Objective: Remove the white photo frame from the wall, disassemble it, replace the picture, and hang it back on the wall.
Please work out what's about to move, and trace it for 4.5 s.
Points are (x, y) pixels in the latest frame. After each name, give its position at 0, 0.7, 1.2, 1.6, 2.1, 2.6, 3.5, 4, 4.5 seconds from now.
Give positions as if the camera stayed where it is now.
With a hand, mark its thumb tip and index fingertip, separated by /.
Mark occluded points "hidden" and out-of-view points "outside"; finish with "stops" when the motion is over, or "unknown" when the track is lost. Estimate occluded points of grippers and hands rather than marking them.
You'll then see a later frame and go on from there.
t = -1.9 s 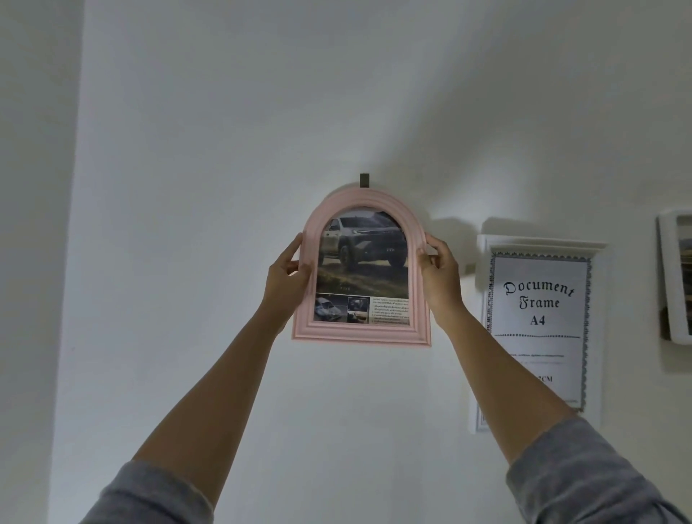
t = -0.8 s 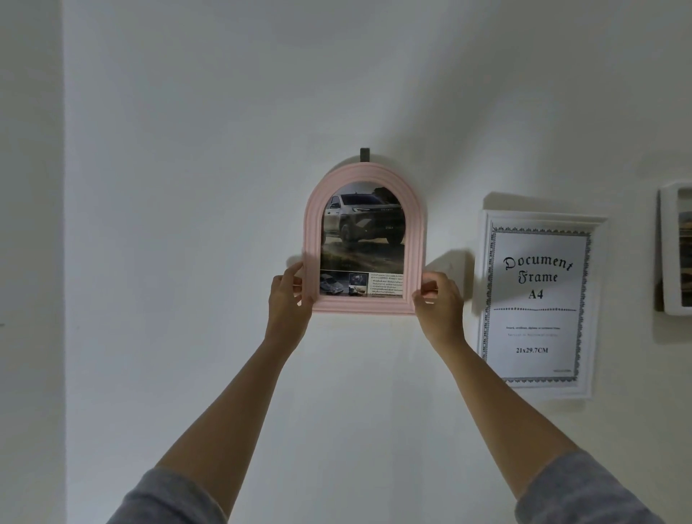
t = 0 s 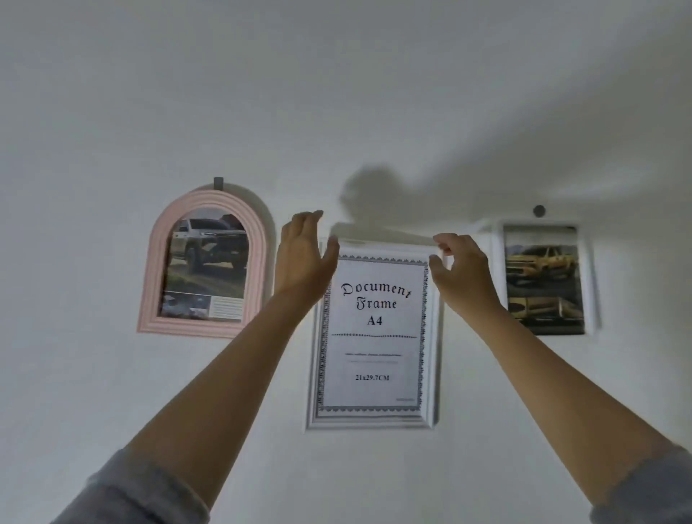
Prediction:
small white photo frame: (544, 280) (517, 276) (525, 267) (474, 358) outside outside outside outside outside
yellow truck picture with safety page on reverse: (544, 280) (524, 276) (535, 268) (480, 360) outside hidden hidden hidden hidden
left hand: (326, 233)/(313, 207) (520, 308)/(494, 278) (516, 301)/(495, 270) (438, 384)/(425, 344) outside outside outside outside outside
right hand: (430, 253)/(427, 234) (586, 320)/(587, 307) (602, 316)/(603, 300) (560, 394)/(561, 363) outside outside outside outside outside

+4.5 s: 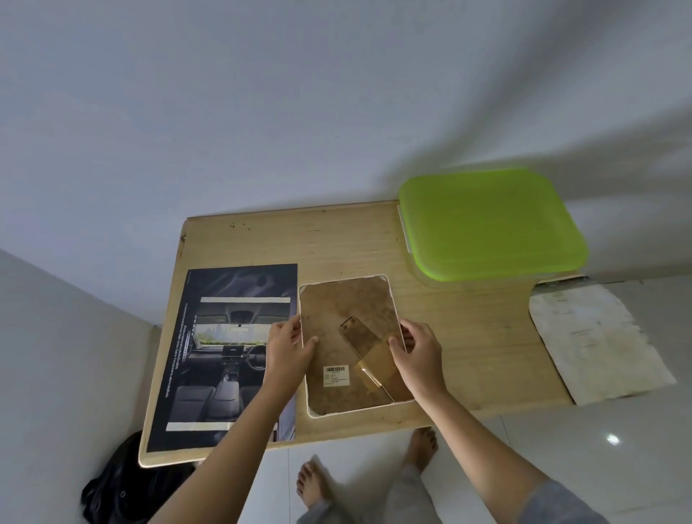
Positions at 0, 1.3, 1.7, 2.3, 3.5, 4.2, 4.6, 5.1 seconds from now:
brown backing board: (354, 346) (352, 346) (355, 347) (434, 369) (454, 356) (461, 364) stops
left hand: (319, 333)/(304, 312) (339, 422)/(292, 332) (339, 424)/(295, 332) (346, 425)/(301, 336) (347, 423)/(300, 340) (348, 420)/(298, 343) stops
right hand: (393, 337)/(398, 318) (389, 310)/(381, 281) (393, 327)/(394, 297) (468, 344)/(467, 324) (489, 346)/(497, 331) (353, 367)/(385, 333) (342, 363)/(387, 326) (356, 364)/(381, 331)

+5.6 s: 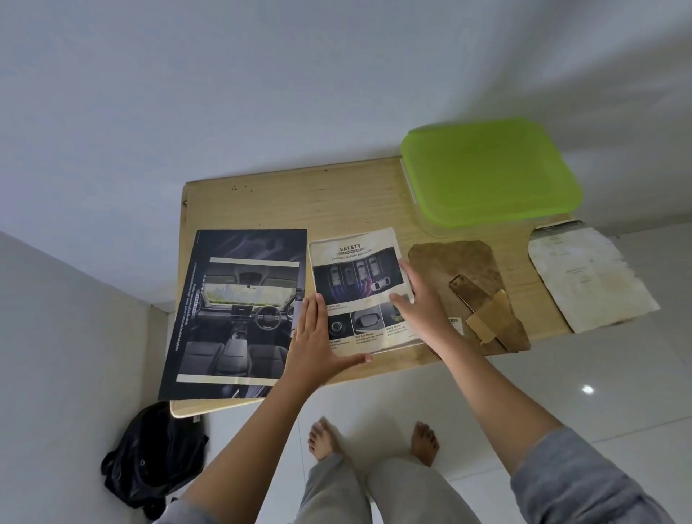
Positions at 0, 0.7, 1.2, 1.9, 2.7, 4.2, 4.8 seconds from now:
yellow truck picture with safety page on reverse: (362, 292) (366, 275) (494, 245) (552, 281) (522, 284) (559, 278) (559, 278)
left hand: (373, 355)/(317, 290) (378, 353)/(323, 283) (493, 278)/(468, 236) (574, 300)/(543, 266) (566, 304)/(533, 277) (239, 330)/(205, 301) (243, 360)/(221, 328)
right hand: (392, 294)/(397, 259) (403, 284)/(409, 242) (563, 254)/(566, 212) (622, 281)/(618, 255) (599, 285)/(599, 261) (278, 281)/(282, 255) (271, 273)/(275, 262)

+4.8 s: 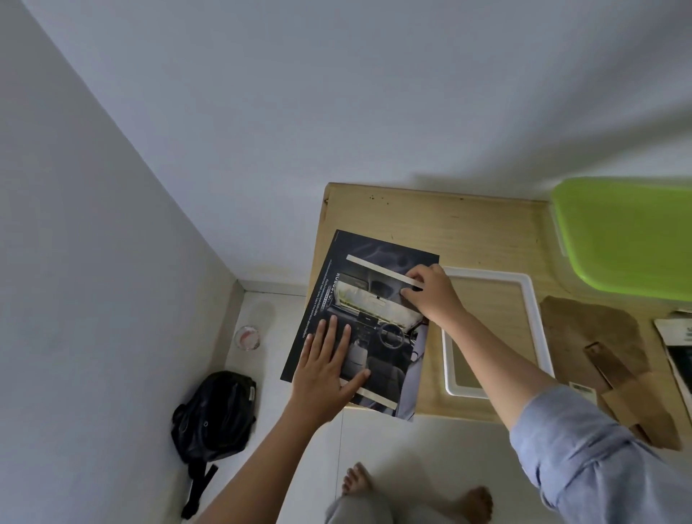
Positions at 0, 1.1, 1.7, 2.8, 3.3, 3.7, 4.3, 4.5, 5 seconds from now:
brown backing board: (605, 370) (605, 370) (605, 370) (605, 370) (604, 369) (620, 374) (512, 346) (497, 334) (493, 332)
car interior picture: (365, 330) (476, 269) (531, 262) (493, 333) (501, 335) (501, 335) (501, 335) hidden hidden
left hand: (365, 365)/(344, 327) (464, 336)/(474, 295) (526, 286)/(529, 253) (459, 343)/(446, 320) (494, 399)/(451, 337) (494, 398)/(453, 338) (469, 397)/(441, 337) (466, 396)/(449, 339) (464, 391)/(443, 339)
right hand: (402, 288)/(406, 277) (508, 257)/(511, 234) (549, 302)/(543, 280) (520, 349)/(526, 326) (588, 353)/(601, 341) (601, 359)/(611, 347) (497, 324)/(506, 312) (487, 313)/(497, 303) (481, 320)/(489, 305)

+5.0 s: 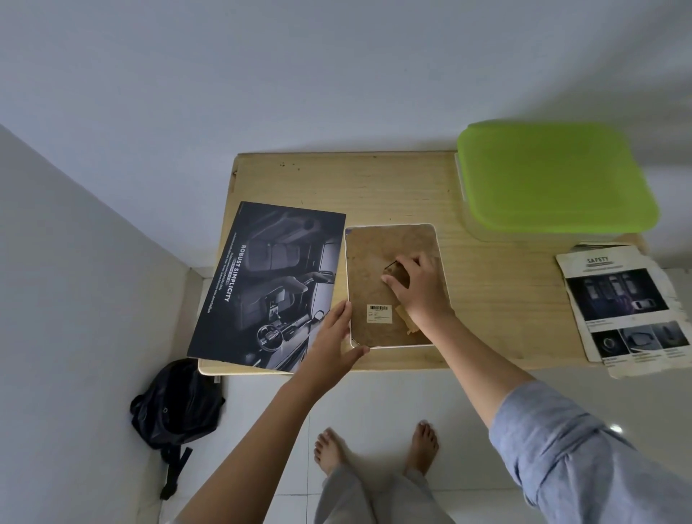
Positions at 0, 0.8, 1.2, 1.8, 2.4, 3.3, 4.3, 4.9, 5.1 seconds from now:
small white photo frame: (396, 285) (396, 285) (396, 284) (397, 284) (397, 284) (397, 285) (396, 286) (400, 277) (400, 265)
brown backing board: (396, 285) (400, 286) (402, 285) (403, 285) (402, 287) (401, 277) (399, 283) (404, 275) (404, 265)
left hand: (367, 345)/(348, 297) (388, 327)/(346, 288) (383, 325)/(346, 289) (384, 325)/(346, 290) (383, 329)/(349, 295) (385, 271)/(368, 245) (377, 305)/(353, 274) (379, 305)/(354, 270) (386, 272)/(367, 242)
right hand: (385, 274)/(395, 259) (425, 303)/(442, 273) (423, 306)/(445, 276) (431, 327)/(446, 288) (435, 324)/(446, 292) (405, 260)/(410, 249) (415, 295)/(446, 268) (436, 279)/(443, 260) (434, 264)/(441, 239)

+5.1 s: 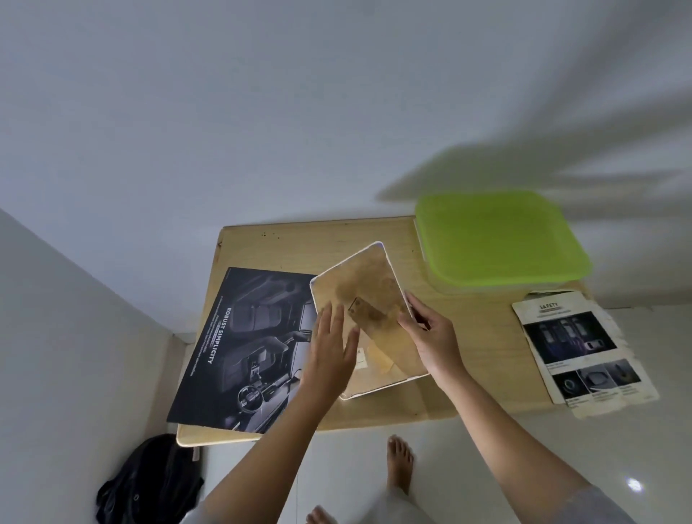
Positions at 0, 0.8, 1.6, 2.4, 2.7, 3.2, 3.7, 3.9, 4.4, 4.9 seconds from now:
small white photo frame: (370, 320) (331, 289) (335, 211) outside outside outside outside outside outside outside
car interior picture: hidden (329, 285) (335, 212) outside outside outside outside outside outside outside
left hand: (357, 327)/(339, 300) (283, 253)/(249, 226) (224, 157)/(220, 123) outside outside outside outside outside outside outside
right hand: (399, 317)/(405, 294) (323, 344)/(325, 312) (390, 212)/(393, 183) outside outside outside outside outside outside outside

